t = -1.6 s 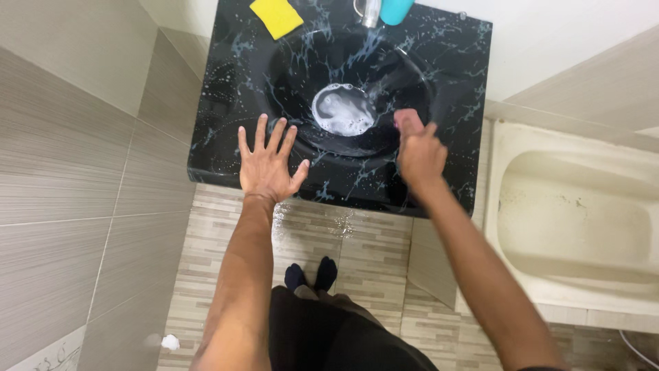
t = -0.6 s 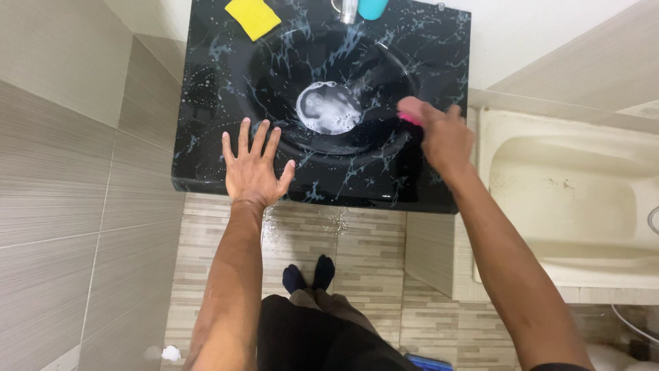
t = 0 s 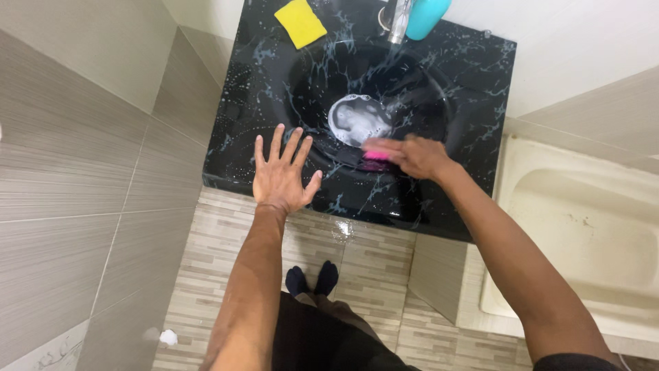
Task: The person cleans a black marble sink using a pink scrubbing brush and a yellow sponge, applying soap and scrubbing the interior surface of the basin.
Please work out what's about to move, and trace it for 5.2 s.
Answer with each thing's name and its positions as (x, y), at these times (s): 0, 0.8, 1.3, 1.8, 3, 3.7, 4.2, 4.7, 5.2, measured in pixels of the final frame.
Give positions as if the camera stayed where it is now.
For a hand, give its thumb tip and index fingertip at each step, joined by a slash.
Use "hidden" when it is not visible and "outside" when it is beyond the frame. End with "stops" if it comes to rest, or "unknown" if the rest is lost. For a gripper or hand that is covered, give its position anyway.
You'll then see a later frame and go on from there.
pink scrubbing brush: (380, 153) (370, 145) (418, 102) (345, 151) (347, 147) (331, 144) (322, 121) (312, 108) (296, 98)
left hand: (318, 172)/(307, 136) (317, 172)/(307, 136) (316, 173)/(306, 139) (317, 173)/(307, 138) (316, 176)/(302, 138) (309, 168)/(291, 132) (296, 159)/(276, 130) stops
right hand: (405, 147)/(396, 131) (385, 156)/(374, 125) (432, 118)/(416, 95) (364, 161)/(364, 149) (344, 157)/(336, 132) (341, 155)/(331, 128) (323, 126)/(332, 110) (310, 129)/(310, 102) (308, 117)/(317, 90)

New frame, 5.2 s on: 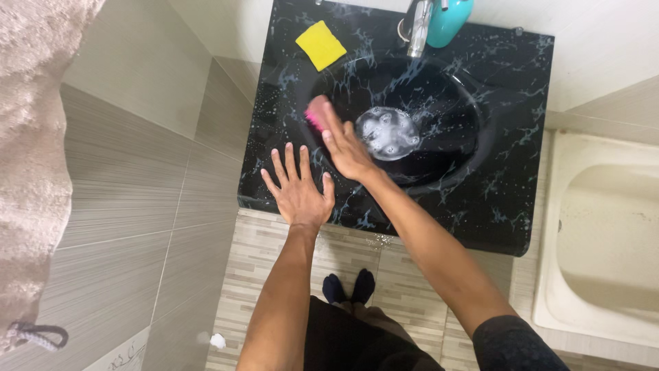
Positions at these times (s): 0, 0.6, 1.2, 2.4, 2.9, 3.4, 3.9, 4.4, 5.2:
pink scrubbing brush: (319, 114) (317, 133) (396, 80) (415, 85) (357, 120) (336, 108) (362, 97) (411, 103) (423, 91)
right hand: (331, 132)/(339, 105) (328, 142)/(331, 117) (365, 94)/(397, 76) (415, 107)/(422, 72) (362, 137)/(374, 102) (336, 130)/(348, 97) (362, 115)/(367, 91) (402, 121)/(411, 102) (437, 102)/(419, 82)

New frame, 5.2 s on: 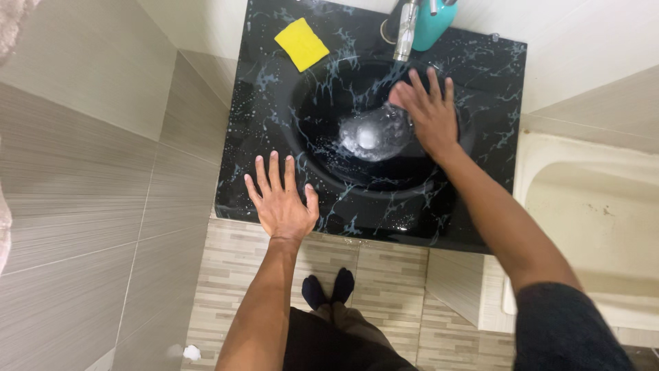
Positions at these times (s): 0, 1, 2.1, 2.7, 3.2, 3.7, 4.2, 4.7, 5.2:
pink scrubbing brush: (402, 97) (363, 111) (352, 80) (421, 142) (426, 189) (381, 227) (417, 241) (404, 242) (386, 236)
right hand: (416, 108)/(398, 88) (364, 129)/(368, 97) (336, 87)/(373, 69) (414, 157)/(410, 151) (419, 203)/(427, 185) (382, 237)/(381, 225) (414, 239)/(453, 256) (404, 238)/(443, 252) (388, 234)/(405, 237)

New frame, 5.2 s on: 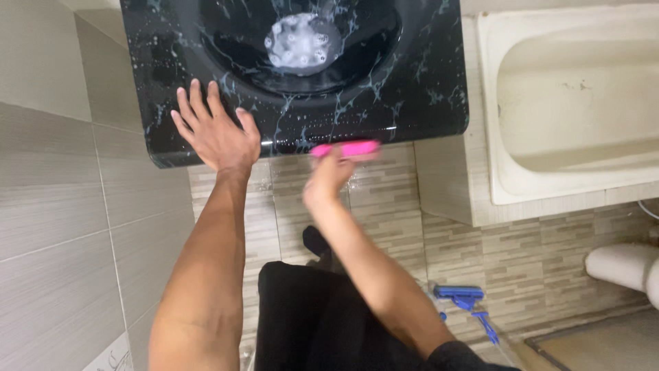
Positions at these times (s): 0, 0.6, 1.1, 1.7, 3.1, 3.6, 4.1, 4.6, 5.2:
pink scrubbing brush: (347, 151) (407, 87) (317, 118) (186, 97) (220, 175) (237, 117) (218, 65) (167, 49) (163, 47)
yellow sponge: outside outside outside outside outside outside outside outside (268, 53)
left hand: (240, 113)/(210, 85) (241, 111)/(210, 83) (315, 114)/(296, 85) (205, 102)/(165, 105) (216, 172)/(206, 183) (253, 129)/(229, 107) (222, 75)/(203, 53) (189, 62)/(160, 33) (187, 62)/(156, 34)
right hand: (348, 147)/(367, 148) (405, 109)/(427, 82) (327, 130)/(335, 80) (371, 91)/(390, 52) (285, 159)/(267, 90) (286, 159)/(274, 91) (238, 27)/outside outside (275, 71)/(273, 41)

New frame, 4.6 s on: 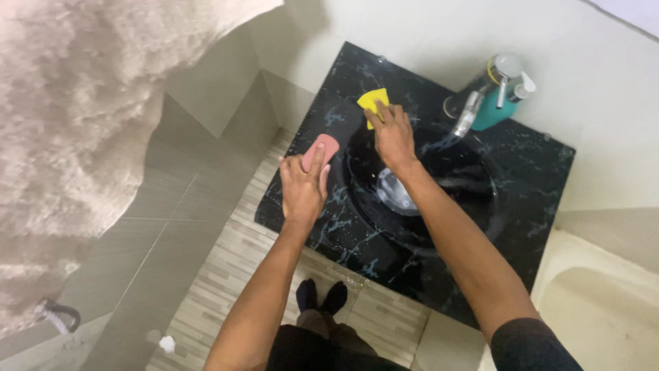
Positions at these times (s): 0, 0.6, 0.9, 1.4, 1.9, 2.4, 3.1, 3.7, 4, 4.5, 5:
pink scrubbing brush: (319, 154) (318, 151) (317, 152) (315, 151) (315, 152) (315, 152) (316, 151) (323, 152) (337, 157) (339, 84) (357, 73)
yellow sponge: (374, 104) (382, 179) (387, 209) (432, 195) (486, 177) (568, 123) (530, 133) (511, 126) (511, 136) stops
left hand: (328, 167)/(323, 143) (326, 167)/(320, 142) (325, 168)/(320, 144) (322, 167)/(316, 142) (322, 167)/(316, 143) (322, 167)/(317, 142) (324, 166)/(316, 141) (327, 168)/(324, 142) (333, 169)/(338, 146) (356, 98)/(353, 78) (374, 92)/(364, 82)
right hand: (381, 129)/(367, 110) (379, 194)/(390, 172) (386, 216)/(395, 198) (395, 201)/(413, 169) (500, 186)/(487, 166) (567, 101)/(548, 125) (537, 124)/(537, 129) (497, 143)/(525, 121) (472, 190)/(514, 167) (446, 250)/(458, 234) (442, 247)/(454, 233)

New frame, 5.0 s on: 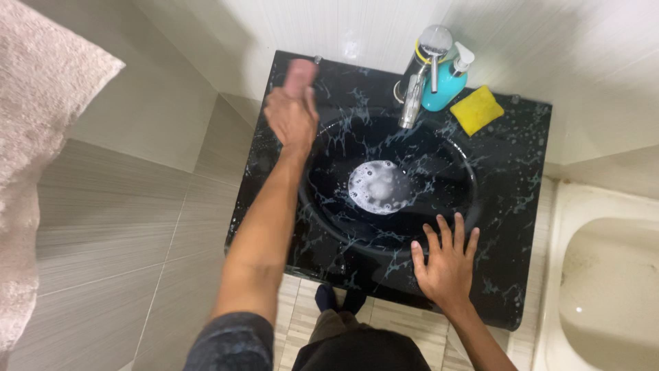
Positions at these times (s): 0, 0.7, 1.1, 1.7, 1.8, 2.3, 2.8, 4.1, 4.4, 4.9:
pink scrubbing brush: (299, 79) (374, 102) (374, 91) (386, 93) (358, 79) (278, 68) (295, 116) (253, 158) (252, 171) (315, 164)
left hand: (321, 95)/(309, 86) (372, 113)/(370, 101) (367, 100)/(358, 89) (386, 109)/(378, 94) (367, 94)/(352, 86) (299, 83)/(289, 64) (299, 135)/(299, 111) (270, 170)/(253, 152) (270, 183)/(251, 164) (306, 181)/(320, 165)
right hand: (415, 243)/(427, 226) (414, 240)/(427, 223) (412, 238)/(427, 223) (412, 238)/(427, 224) (413, 237)/(427, 224) (413, 236)/(427, 223) (413, 235)/(426, 221) (416, 229)/(428, 218) stops

